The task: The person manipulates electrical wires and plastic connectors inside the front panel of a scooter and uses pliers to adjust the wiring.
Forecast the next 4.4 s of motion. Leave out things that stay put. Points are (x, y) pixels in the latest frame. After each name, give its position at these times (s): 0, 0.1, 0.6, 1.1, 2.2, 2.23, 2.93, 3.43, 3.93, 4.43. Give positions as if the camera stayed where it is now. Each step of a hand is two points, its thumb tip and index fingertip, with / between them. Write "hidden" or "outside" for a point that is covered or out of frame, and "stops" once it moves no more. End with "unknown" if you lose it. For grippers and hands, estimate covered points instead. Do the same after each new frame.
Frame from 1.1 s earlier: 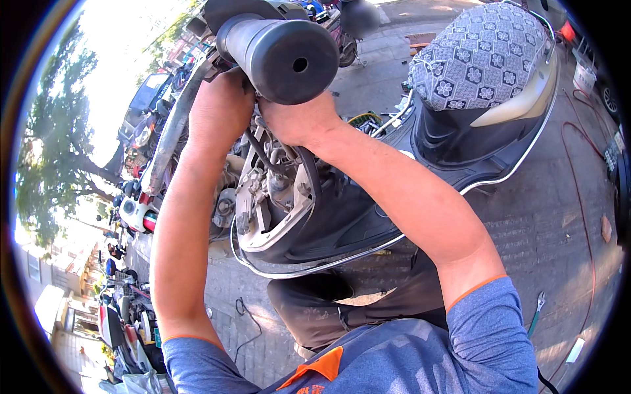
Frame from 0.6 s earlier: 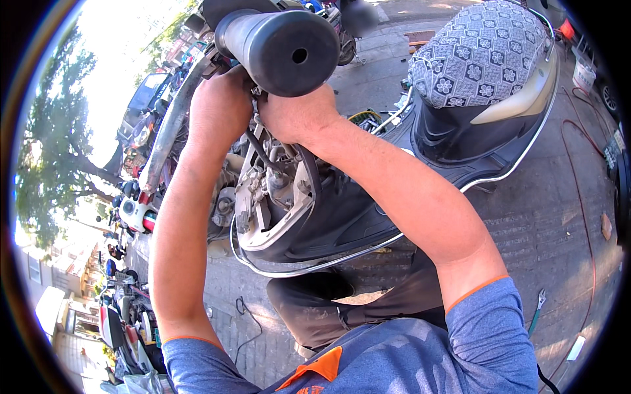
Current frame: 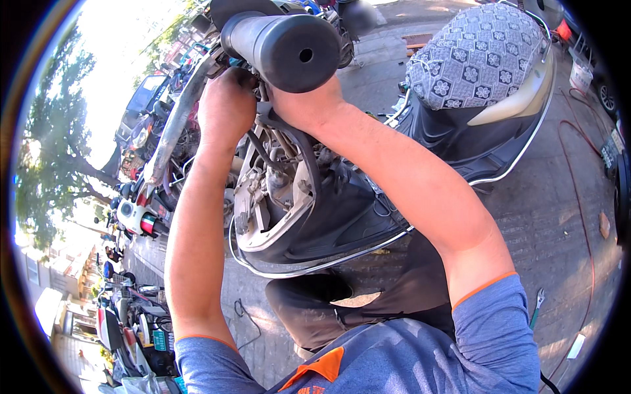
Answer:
left hand: (248, 77)/(251, 73) (250, 76)/(252, 72) (251, 80)/(253, 76) (252, 83)/(254, 78) (256, 82)/(263, 78) (256, 82)/(263, 78) (260, 85)/(259, 88) (264, 83)/(262, 76) (257, 82)/(260, 79) (257, 75)/(261, 78)
right hand: (272, 83)/(268, 76) (272, 82)/(270, 76) (271, 85)/(272, 80) (271, 87)/(272, 78) (263, 83)/(261, 75) (263, 82)/(261, 74) (268, 87)/(261, 77) (267, 103)/(272, 96) (264, 93)/(273, 88) (265, 87)/(271, 84)

